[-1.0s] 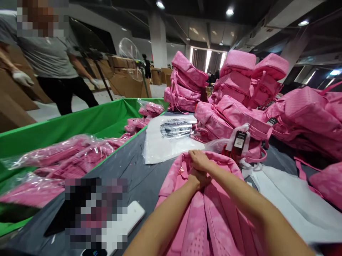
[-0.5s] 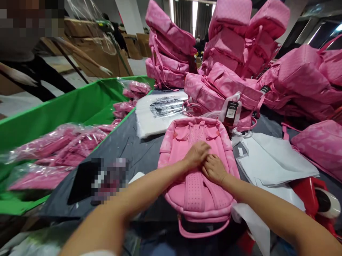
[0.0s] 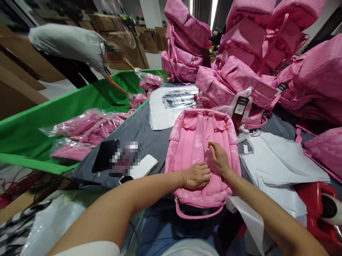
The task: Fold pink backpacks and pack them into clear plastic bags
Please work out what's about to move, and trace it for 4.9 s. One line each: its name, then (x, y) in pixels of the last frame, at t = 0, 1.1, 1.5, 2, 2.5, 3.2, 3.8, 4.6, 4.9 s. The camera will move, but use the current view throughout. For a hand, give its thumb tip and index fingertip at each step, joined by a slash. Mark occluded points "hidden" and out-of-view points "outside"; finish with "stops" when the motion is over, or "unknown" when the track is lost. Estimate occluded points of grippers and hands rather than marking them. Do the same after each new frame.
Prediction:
pink backpack: (202, 159) (202, 173) (203, 156) (200, 154) (202, 150) (200, 172) stops
clear plastic bag: (173, 105) (173, 105) (173, 105) (175, 106) (170, 102) (184, 147) (178, 163) (174, 172) (176, 168)
left hand: (210, 183)/(208, 182) (207, 176)/(201, 159) (210, 157)/(208, 140) (203, 157)/(207, 147) (207, 155)/(206, 140) (188, 159)/(183, 159) (191, 200)/(194, 197) (121, 205)/(130, 195) (132, 197)/(137, 200)
right hand: (209, 152)/(205, 149) (213, 149)/(208, 146) (201, 123)/(201, 125) (188, 116)/(191, 116) (195, 98)/(195, 101) (200, 152)/(199, 154) (198, 130)/(197, 131) (214, 152)/(211, 152) (211, 156)/(209, 151)

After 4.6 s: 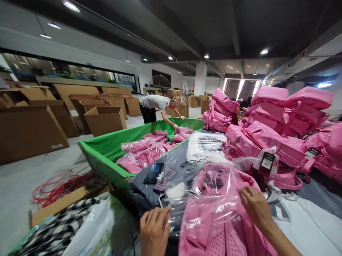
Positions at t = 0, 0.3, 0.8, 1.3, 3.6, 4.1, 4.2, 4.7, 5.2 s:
clear plastic bag: (208, 199) (209, 197) (219, 188) (228, 152) (228, 205) (231, 213) (231, 213) (224, 206) (223, 214)
left hand: (168, 213)/(174, 209) (172, 213)/(173, 219) (176, 200)/(177, 202) (199, 146)/(200, 148) (194, 226)/(195, 231) (161, 192)/(165, 185) (163, 187)/(167, 181) outside outside
right hand: (241, 194)/(237, 194) (238, 197)/(236, 192) (260, 186)/(258, 187) (265, 167)/(265, 167) (275, 253)/(272, 255) unknown

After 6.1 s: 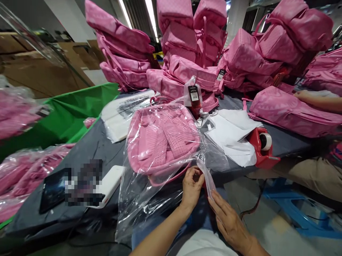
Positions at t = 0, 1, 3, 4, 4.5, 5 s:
clear plastic bag: (163, 160) (163, 160) (168, 160) (171, 166) (173, 160) (184, 159)
white tissue paper wrap: (207, 181) (214, 181) (200, 131) (201, 144) stops
left hand: (203, 174)/(202, 177) (201, 179)/(202, 162) (213, 126)/(211, 118) (112, 243)/outside (106, 246)/(121, 232) (109, 218)/(116, 217)
right hand: (221, 213)/(209, 199) (216, 194)/(212, 185) (223, 156)/(218, 150) (235, 180)/(239, 182) (236, 175)/(234, 176) unknown

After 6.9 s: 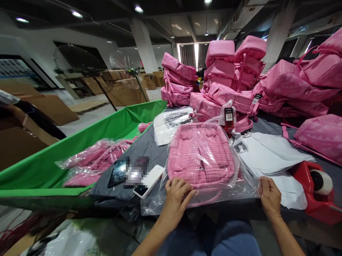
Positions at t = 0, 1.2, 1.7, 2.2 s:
clear plastic bag: (202, 165) hidden hidden (195, 162)
strip of clear tape: hidden (338, 210) (338, 202) (276, 203)
right hand: (263, 177)/(258, 180) outside (337, 197)/(341, 210) (290, 203)/(292, 217)

